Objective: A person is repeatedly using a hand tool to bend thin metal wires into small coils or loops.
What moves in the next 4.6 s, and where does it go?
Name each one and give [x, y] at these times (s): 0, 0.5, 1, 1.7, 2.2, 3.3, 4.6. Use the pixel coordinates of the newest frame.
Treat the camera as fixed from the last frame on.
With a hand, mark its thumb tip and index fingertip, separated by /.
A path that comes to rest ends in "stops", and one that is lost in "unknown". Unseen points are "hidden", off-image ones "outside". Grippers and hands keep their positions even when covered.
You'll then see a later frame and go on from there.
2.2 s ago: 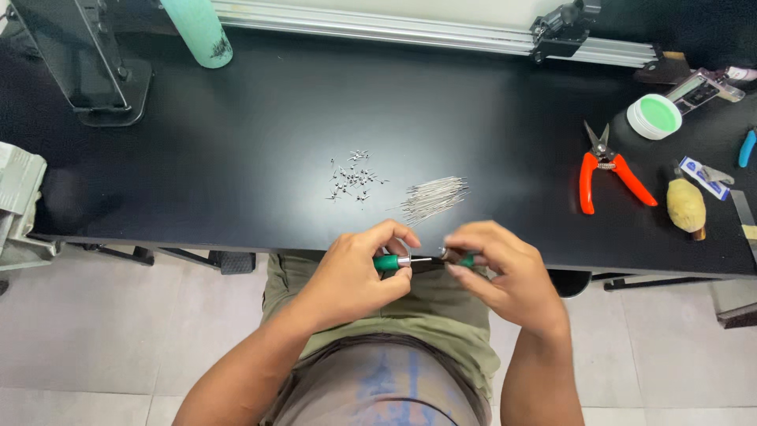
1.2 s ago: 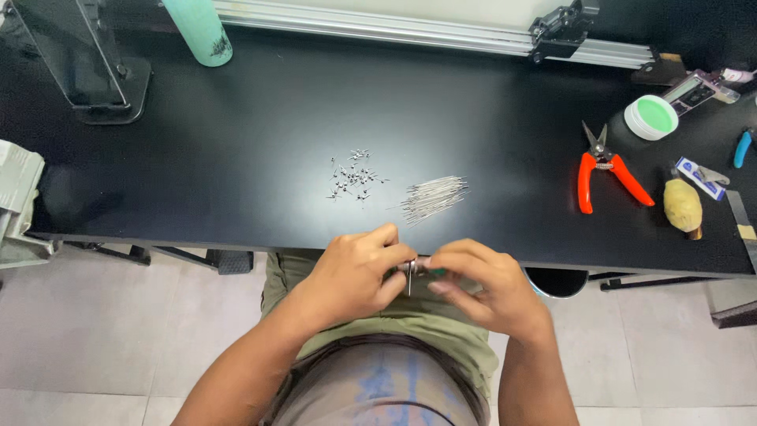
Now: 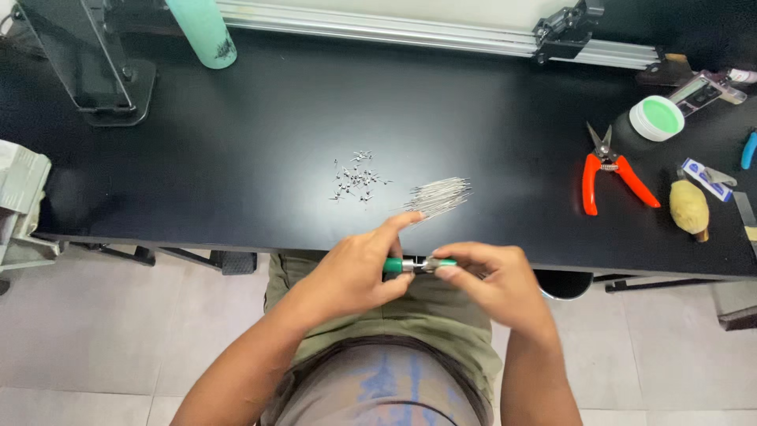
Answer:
green-handled mandrel tool with thin pin: [399, 265] [338, 204] [407, 272] [401, 260] [401, 271] [405, 268] [325, 208]
green-handled winding tool with metal socket: [439, 264] hidden hidden [462, 256] [436, 271] [434, 268] hidden
thin metal wire: hidden hidden [440, 249] [417, 252] [425, 256] [424, 266] hidden
left hand: [404, 280]/[420, 216] [365, 204]/[353, 179] [415, 276]/[430, 260] [413, 272]/[421, 248] [414, 280]/[421, 262] [411, 272]/[431, 246] [350, 202]/[346, 180]
right hand: [443, 271]/[437, 258] [452, 207]/[449, 205] [452, 230]/[453, 238] [459, 268]/[454, 246] [451, 277]/[443, 284] [440, 261]/[437, 274] [453, 197]/[454, 202]

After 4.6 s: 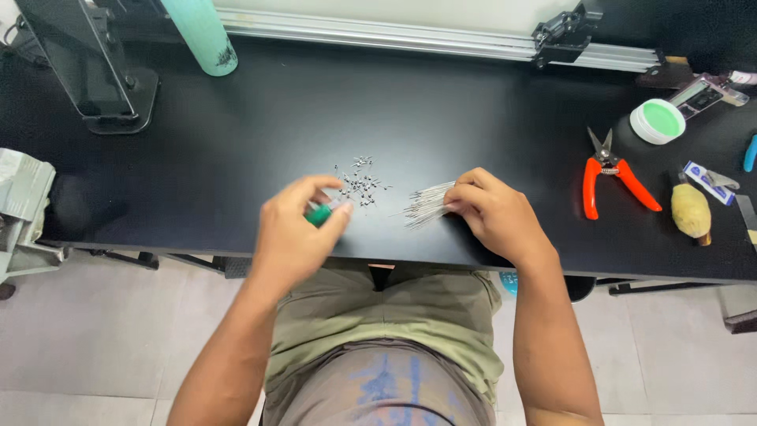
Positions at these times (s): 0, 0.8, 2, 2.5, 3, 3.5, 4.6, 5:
green-handled mandrel tool with thin pin: [322, 214] [402, 288] [407, 284] [394, 287] [392, 289] [393, 280] [399, 291] [402, 298]
green-handled winding tool with metal socket: hidden hidden [432, 283] [423, 288] [420, 288] [427, 277] [491, 255] [472, 265]
thin metal wire: hidden [432, 273] [417, 283] [404, 296] [410, 288] [411, 278] hidden hidden
left hand: [347, 208]/[343, 186] [417, 297]/[433, 281] [401, 285]/[414, 275] [397, 288]/[407, 283] [394, 298]/[418, 259] [393, 291]/[416, 248] [415, 299]/[431, 279] [419, 310]/[437, 287]
right hand: [450, 202]/[451, 206] [446, 250]/[440, 254] [440, 264]/[427, 275] [429, 300]/[422, 285] [431, 283]/[427, 291] [428, 283]/[421, 272] [456, 253]/[456, 259] [445, 266]/[441, 261]

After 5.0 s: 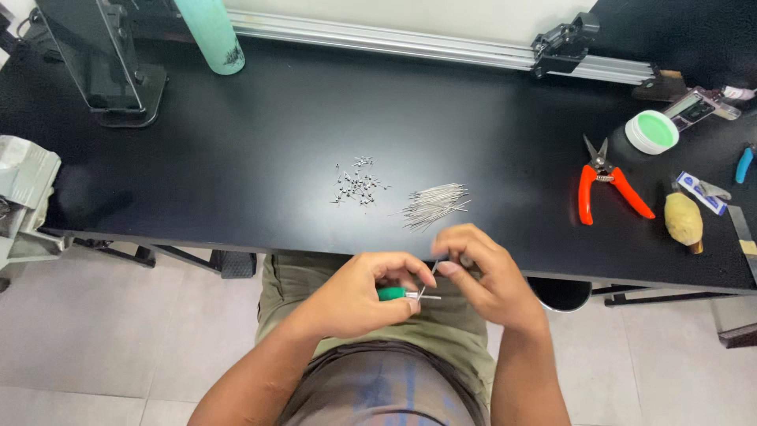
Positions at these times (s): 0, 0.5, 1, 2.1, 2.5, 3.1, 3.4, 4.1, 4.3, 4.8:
green-handled mandrel tool with thin pin: [397, 293] [394, 277] [403, 287] [392, 283] [389, 274] [360, 249] [383, 269] [395, 272] [396, 266] [398, 281]
green-handled winding tool with metal socket: [467, 263] [441, 276] [438, 290] [426, 285] [442, 273] hidden hidden [462, 254] [451, 268] [433, 283]
thin metal wire: [428, 279] [412, 267] [421, 278] [410, 287] [405, 273] hidden hidden hidden hidden hidden
thin metal wire: hidden hidden hidden hidden hidden hidden hidden [412, 264] [412, 258] [415, 302]
left hand: [413, 305]/[432, 284] [406, 289]/[413, 265] [413, 303]/[422, 267] [397, 290]/[417, 270] [399, 289]/[411, 231] [382, 251]/[388, 225] [405, 275]/[415, 261] [408, 281]/[417, 258] [410, 280]/[412, 254] [408, 293]/[412, 267]
right hand: [440, 264]/[437, 259] [444, 286]/[444, 279] [451, 266]/[448, 314] [425, 288]/[421, 280] [442, 276]/[436, 259] [451, 205]/[451, 207] [456, 212]/[453, 218] [455, 268]/[446, 234] [448, 276]/[445, 259] [438, 288]/[436, 276]

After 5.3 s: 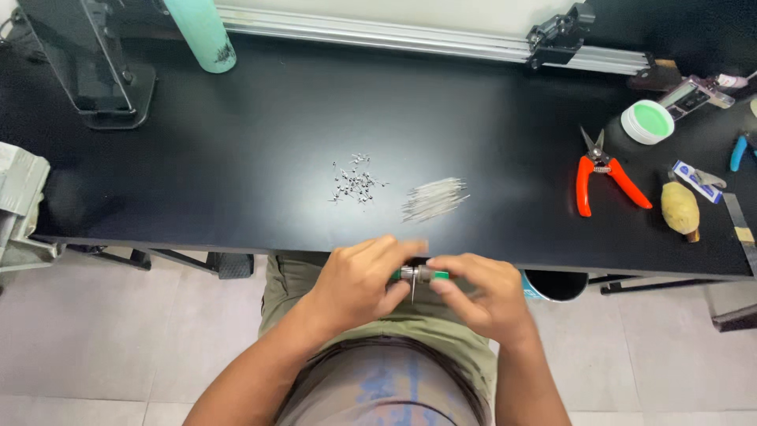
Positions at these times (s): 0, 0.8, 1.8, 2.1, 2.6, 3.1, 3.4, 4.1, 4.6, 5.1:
green-handled mandrel tool with thin pin: [399, 273] [394, 277] [344, 219] [398, 273] [398, 278] [393, 270] [397, 272] [401, 277] [400, 276] [390, 263]
green-handled winding tool with metal socket: [432, 275] [429, 277] hidden hidden [458, 245] [435, 267] [433, 272] [427, 274] [428, 274] [466, 245]
thin metal wire: hidden hidden hidden [432, 260] [418, 271] [411, 264] [418, 273] [408, 285] [413, 279] [409, 260]
left hand: [405, 273]/[419, 254] [397, 284]/[421, 256] [372, 214]/[372, 192] [406, 280]/[423, 259] [412, 285]/[424, 267] [405, 278]/[412, 258] [411, 286]/[406, 260] [396, 282]/[406, 274] [398, 279]/[411, 272] [400, 282]/[407, 203]
right hand: [434, 281]/[430, 272] [430, 275]/[425, 274] [450, 194]/[447, 198] [442, 241]/[443, 251] [448, 259]/[433, 231] [442, 276]/[439, 283] [436, 269]/[434, 270] [438, 267]/[427, 266] [430, 281]/[423, 270] [457, 258]/[454, 228]

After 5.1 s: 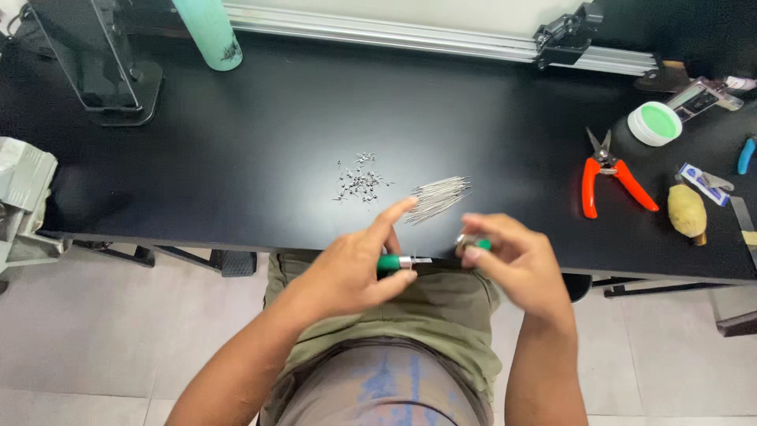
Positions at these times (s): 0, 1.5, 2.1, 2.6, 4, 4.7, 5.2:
green-handled mandrel tool with thin pin: [395, 262] [398, 270] [400, 274] [401, 282] [398, 268] [361, 247] [401, 282]
green-handled winding tool with metal socket: [471, 245] [456, 263] [436, 275] [433, 283] [448, 266] hidden hidden
thin metal wire: hidden [414, 263] [421, 293] [415, 295] [414, 267] hidden hidden
left hand: [405, 281]/[412, 202] [412, 284]/[418, 259] [412, 290]/[411, 264] [405, 284]/[423, 269] [408, 290]/[421, 221] [390, 243]/[390, 222] [422, 288]/[438, 272]
right hand: [462, 258]/[459, 227] [455, 274]/[448, 249] [439, 275]/[439, 273] [434, 288]/[431, 276] [449, 276]/[442, 255] [455, 195]/[453, 200] [438, 262]/[441, 268]

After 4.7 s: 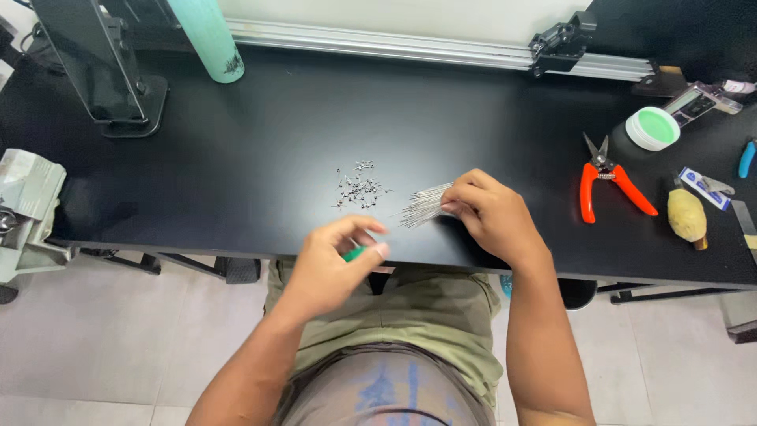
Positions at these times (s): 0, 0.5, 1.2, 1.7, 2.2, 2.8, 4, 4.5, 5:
green-handled mandrel tool with thin pin: [355, 253] [393, 288] [392, 275] [395, 281] [400, 280] [404, 279] [335, 214] [400, 280] [390, 277]
green-handled winding tool with metal socket: hidden hidden [442, 274] [430, 283] [426, 282] [430, 278] hidden hidden [452, 261]
thin metal wire: hidden [423, 283] [407, 268] [415, 303] [407, 294] [416, 278] hidden hidden hidden
thin metal wire: hidden hidden hidden hidden hidden hidden hidden [428, 268] [406, 270]
left hand: [383, 249]/[383, 228] [414, 294]/[430, 278] [405, 286]/[410, 260] [408, 296]/[407, 268] [393, 280]/[406, 276] [399, 281]/[414, 269] [363, 214]/[350, 186] [408, 291]/[425, 266] [400, 286]/[412, 262]
right hand: [448, 201]/[446, 207] [431, 268]/[434, 274] [442, 282]/[438, 270] [437, 290]/[433, 278] [432, 291]/[419, 279] [437, 262]/[440, 301] [448, 209]/[446, 209] [442, 247]/[445, 252] [453, 274]/[440, 243]

